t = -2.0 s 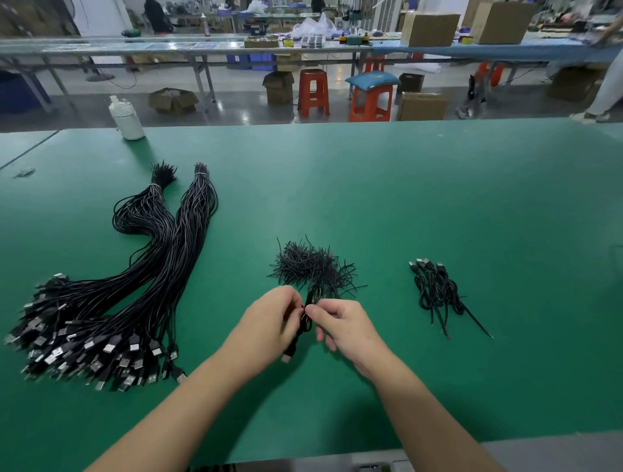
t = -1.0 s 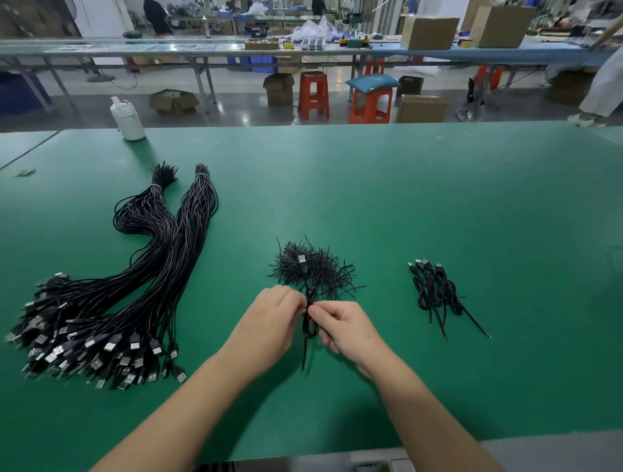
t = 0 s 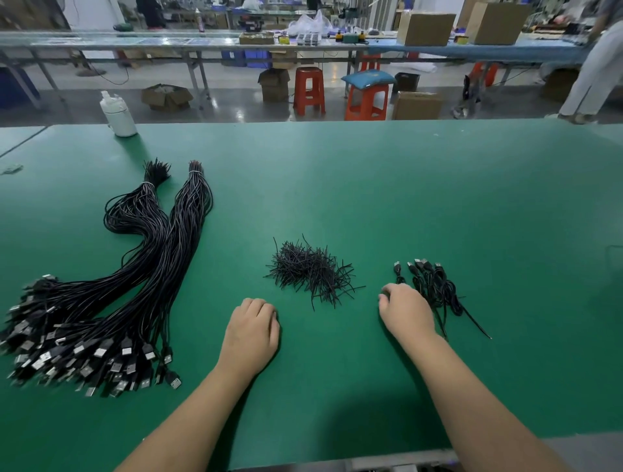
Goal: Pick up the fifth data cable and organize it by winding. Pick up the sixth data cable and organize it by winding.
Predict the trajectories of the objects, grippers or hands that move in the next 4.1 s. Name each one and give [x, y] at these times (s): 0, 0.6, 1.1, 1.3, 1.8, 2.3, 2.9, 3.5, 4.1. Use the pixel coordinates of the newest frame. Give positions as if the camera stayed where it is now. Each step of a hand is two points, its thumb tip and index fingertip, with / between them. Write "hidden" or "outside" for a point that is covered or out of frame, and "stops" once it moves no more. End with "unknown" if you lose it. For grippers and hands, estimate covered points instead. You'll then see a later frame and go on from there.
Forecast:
black USB data cable: [401, 295] [414, 293] stops
black USB data cable: hidden hidden hidden hidden [182, 288] [238, 278] [261, 292] [283, 307] [280, 364]
left hand: [271, 317]/[271, 321] [267, 316]/[264, 318] [182, 323]/[179, 317] [169, 333]/[174, 321] [187, 316]/[186, 318] [276, 324]/[268, 324] [304, 309]/[320, 306] [286, 287]/[314, 285] [300, 362]/[297, 394]
right hand: [385, 292]/[387, 296] [337, 314]/[342, 299] [341, 313]/[346, 300] [341, 313]/[347, 300] [339, 312]/[345, 300] [339, 312]/[343, 301] [314, 319]/[303, 316] [302, 328]/[296, 351] [296, 331]/[302, 363]

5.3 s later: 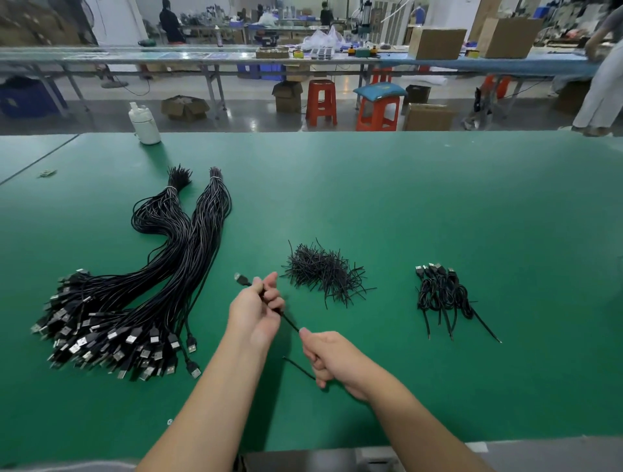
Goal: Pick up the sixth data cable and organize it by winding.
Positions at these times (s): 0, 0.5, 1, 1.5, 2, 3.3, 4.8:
black USB data cable: [286, 319] [321, 320] [302, 316] [317, 327] [318, 330] [324, 322] [353, 308]
left hand: [262, 278]/[277, 274] [313, 315]/[322, 330] [306, 286]/[319, 288] [327, 300]/[339, 312] [334, 306]/[341, 326] [330, 315]/[324, 325] [305, 312]/[305, 311]
right hand: [299, 330]/[315, 357] [323, 297]/[320, 317] [304, 327]/[302, 355] [305, 344]/[320, 335] [303, 347]/[312, 341] [323, 334]/[320, 334] [353, 313]/[348, 323]

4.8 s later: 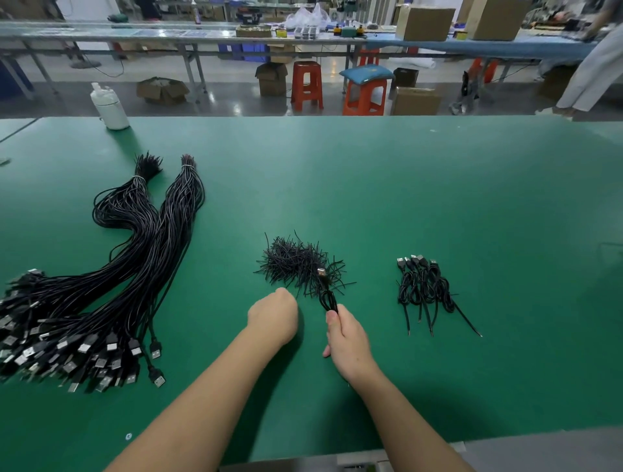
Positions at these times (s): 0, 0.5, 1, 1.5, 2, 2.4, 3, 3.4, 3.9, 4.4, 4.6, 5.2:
black USB data cable: [330, 306] [319, 311] [322, 310] [321, 320] [310, 330] [302, 336] [303, 339] [298, 338] [274, 303] [295, 310] [305, 317] [298, 306]
short black twist tie: [295, 295] [302, 309] [318, 317] [325, 311] [311, 324] [301, 332] [290, 320] [282, 312] [271, 301] [292, 305] [299, 311] [292, 306]
left hand: [280, 310]/[280, 310] [299, 309]/[305, 314] [314, 321]/[315, 320] [312, 313]/[318, 318] [301, 315]/[307, 323] [298, 328]/[290, 327] [307, 324]/[291, 345] [283, 332]/[282, 340] [263, 299]/[264, 309] [286, 300]/[285, 306] [292, 308]/[290, 313] [290, 311]/[287, 314]
right hand: [329, 311]/[324, 321] [320, 317]/[323, 334] [323, 314]/[318, 327] [322, 317]/[318, 334] [307, 328]/[311, 343] [300, 338]/[305, 350] [300, 339]/[306, 351] [299, 341]/[306, 346] [308, 307]/[300, 291] [298, 296]/[295, 299] [302, 297]/[305, 290] [301, 313]/[294, 311]

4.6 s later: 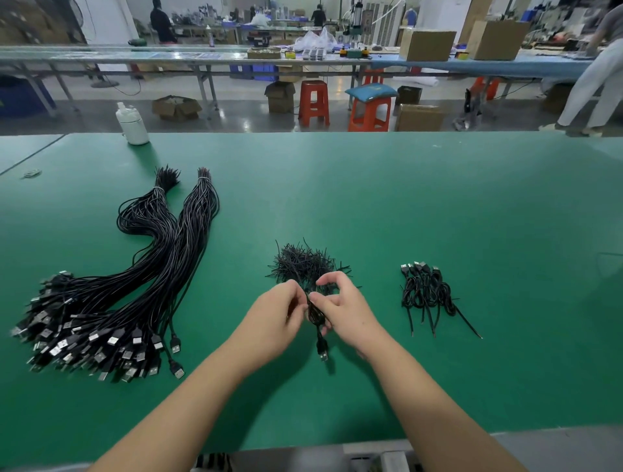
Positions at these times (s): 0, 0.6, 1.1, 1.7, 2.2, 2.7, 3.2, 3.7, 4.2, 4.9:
black USB data cable: [315, 313] [309, 304] [313, 315] [309, 314] [314, 313] [313, 310] [318, 314] [366, 305] [403, 287] [403, 287]
left hand: [303, 305]/[302, 308] [301, 309]/[299, 310] [302, 314]/[301, 314] [300, 307]/[299, 310] [305, 307]/[301, 310] [300, 307]/[299, 308] [306, 307]/[309, 306] [271, 313]/[270, 305] [266, 315]/[267, 314] [251, 317]/[251, 313]
right hand: [312, 295]/[315, 289] [311, 310]/[304, 308] [312, 305]/[316, 296] [317, 320]/[308, 306] [311, 302]/[309, 295] [314, 316]/[303, 300] [315, 302]/[312, 320] [362, 298]/[376, 312] [404, 284]/[412, 278] [333, 313]/[340, 307]

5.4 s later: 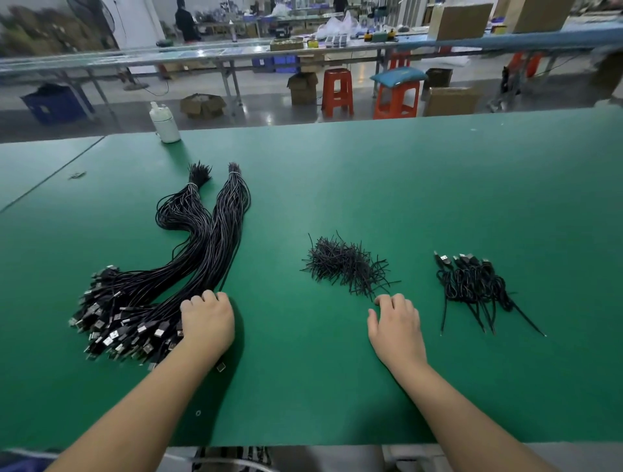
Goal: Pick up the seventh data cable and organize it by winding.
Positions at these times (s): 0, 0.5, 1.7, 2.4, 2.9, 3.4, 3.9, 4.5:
black USB data cable: [226, 277] [227, 284] [253, 291] [253, 291] [250, 278] [282, 284] [309, 285] [328, 311]
long bundle of black USB cables: [209, 273] [209, 273] [225, 280] [225, 272] [223, 267] [223, 265] [226, 269] [226, 269]
left hand: [218, 317]/[215, 299] [234, 311]/[255, 302] [276, 323]/[273, 292] [230, 283]/[220, 260] [229, 275]/[218, 256] [228, 275]/[219, 256] [321, 300]/[322, 264] [391, 289]/[411, 306]
right hand: [373, 310]/[379, 304] [373, 311]/[378, 304] [373, 310]/[378, 304] [287, 325]/[290, 296] [274, 314]/[280, 314] [355, 339]/[360, 344] [368, 303]/[363, 297] [395, 295]/[376, 285]

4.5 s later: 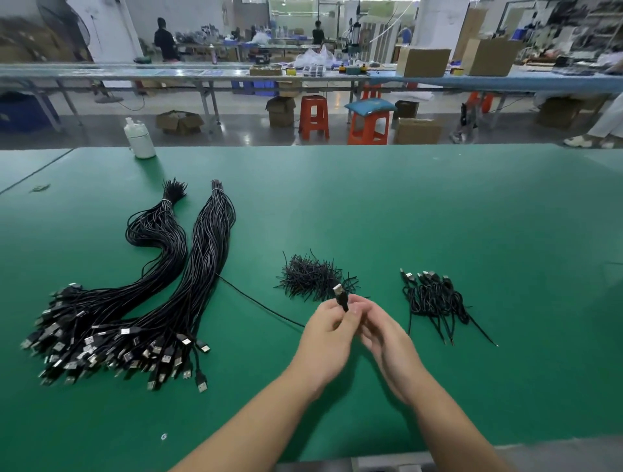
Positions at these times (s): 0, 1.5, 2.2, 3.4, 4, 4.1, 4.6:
black USB data cable: [297, 322] [314, 348] [322, 324] [321, 307] [324, 322] [322, 324] [315, 331]
left hand: [357, 303]/[376, 318] [313, 333]/[324, 350] [314, 313]/[325, 331] [309, 276]/[334, 283] [330, 293]/[342, 318] [330, 302]/[346, 325] [318, 312]/[324, 339]
right hand: [362, 309]/[345, 300] [316, 324]/[329, 355] [324, 304]/[333, 331] [324, 321]/[326, 346] [311, 340]/[314, 327] [309, 341]/[313, 327] [310, 345]/[316, 336]

